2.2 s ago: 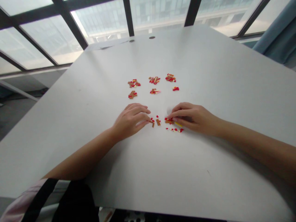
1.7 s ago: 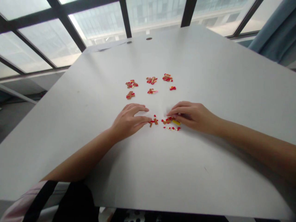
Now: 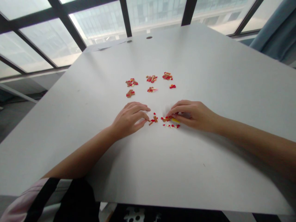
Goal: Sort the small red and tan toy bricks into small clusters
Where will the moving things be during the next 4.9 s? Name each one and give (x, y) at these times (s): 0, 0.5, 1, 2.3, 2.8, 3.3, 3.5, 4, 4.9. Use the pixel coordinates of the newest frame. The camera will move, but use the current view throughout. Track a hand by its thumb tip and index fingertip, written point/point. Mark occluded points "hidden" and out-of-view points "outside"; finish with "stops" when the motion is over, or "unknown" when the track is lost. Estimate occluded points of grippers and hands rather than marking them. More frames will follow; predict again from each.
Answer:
thin tan brick: (148, 120) (148, 118) (147, 119) (148, 120) (149, 120) (137, 108) (129, 104) hidden hidden
thin tan brick: (151, 123) (151, 123) (151, 123) (152, 122) (152, 122) (152, 122) (152, 122) (152, 122) (130, 105)
left hand: (147, 118)/(147, 121) (145, 117)/(148, 118) (147, 117)/(146, 119) (150, 120)/(145, 116) (147, 119)/(146, 120) (135, 107)/(135, 108) (127, 104)/(127, 104) (146, 119)/(144, 119) (128, 104)/(128, 106)

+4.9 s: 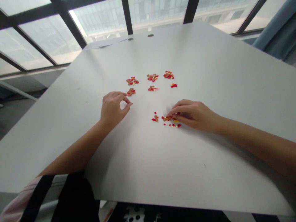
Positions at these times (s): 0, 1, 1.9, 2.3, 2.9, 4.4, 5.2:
flat tan brick: (156, 118) (156, 118) (156, 118) (156, 118) (156, 118) (150, 123) (143, 108)
long tan brick: hidden (176, 118) (176, 118) (176, 118) (176, 118) (177, 116) (171, 109)
left hand: (128, 103)/(128, 104) (127, 104)/(128, 104) (127, 103)/(128, 103) (127, 103)/(127, 103) (127, 103)/(128, 103) (150, 122)/(151, 122) (144, 108)/(143, 110)
right hand: (173, 116)/(168, 119) (176, 112)/(168, 116) (179, 110)/(169, 112) (178, 112)/(169, 114) (175, 115)/(168, 116) (174, 117)/(167, 116) (171, 110)/(166, 109)

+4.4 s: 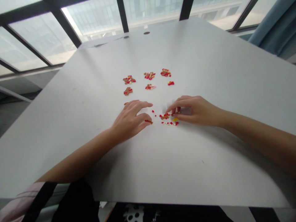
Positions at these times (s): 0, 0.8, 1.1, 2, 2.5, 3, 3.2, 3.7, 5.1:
flat tan brick: (148, 121) (142, 107) (133, 102) (136, 102) (140, 103) (142, 102) (141, 100) stops
long tan brick: (175, 113) (169, 107) (160, 104) (140, 101) (141, 102) (143, 101) (142, 98) stops
left hand: (148, 121)/(150, 121) (142, 107)/(141, 109) (132, 102)/(134, 103) (135, 104)/(133, 101) (136, 106)/(135, 100) (135, 107)/(134, 99) (134, 107)/(134, 100) stops
right hand: (173, 115)/(165, 114) (169, 108)/(164, 107) (161, 105)/(158, 105) (140, 103)/(139, 104) (143, 103)/(141, 103) (144, 102)/(142, 102) (144, 100)/(140, 101) (151, 103)/(149, 105) (165, 116)/(164, 117)

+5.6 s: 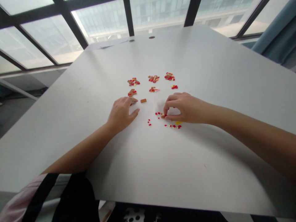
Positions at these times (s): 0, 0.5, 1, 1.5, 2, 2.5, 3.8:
short tan brick: (164, 116) (163, 116) (148, 98) stops
yellow brick: (178, 123) (178, 123) (178, 123) (178, 123) (177, 121) (156, 99) (149, 98)
right hand: (165, 116)/(166, 117) (164, 116)/(162, 118) (149, 98)/(146, 98) (163, 105)/(162, 107) (177, 120)/(178, 123) (158, 100)/(156, 100) (154, 96)/(147, 96)

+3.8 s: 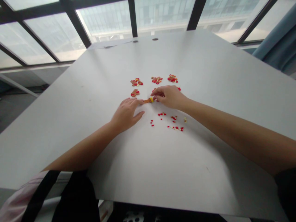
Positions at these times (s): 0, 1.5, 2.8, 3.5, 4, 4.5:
bunch of tiny red bricks: (168, 120) (166, 120) (168, 123) (161, 121) hidden hidden
right hand: (156, 97)/(150, 96) (167, 119)/(158, 115) (174, 108)/(166, 107) (163, 122)/(153, 120) (166, 126)/(158, 126) (165, 130)/(155, 129)

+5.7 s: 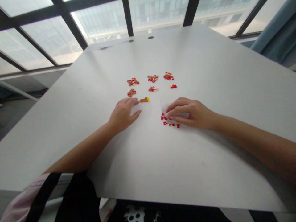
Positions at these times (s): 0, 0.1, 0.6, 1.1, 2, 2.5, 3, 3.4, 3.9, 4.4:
tiny dark toy piece: hidden hidden hidden hidden (167, 114) (168, 113) (168, 109) (166, 108) (159, 97) (159, 97)
right hand: (171, 118)/(166, 120) (173, 116)/(168, 119) (178, 116)/(172, 120) (177, 116)/(170, 120) (175, 114)/(169, 117) (174, 113)/(167, 116) (172, 108)/(167, 111) (168, 108)/(166, 111) (160, 97)/(159, 99) (164, 107)/(162, 108)

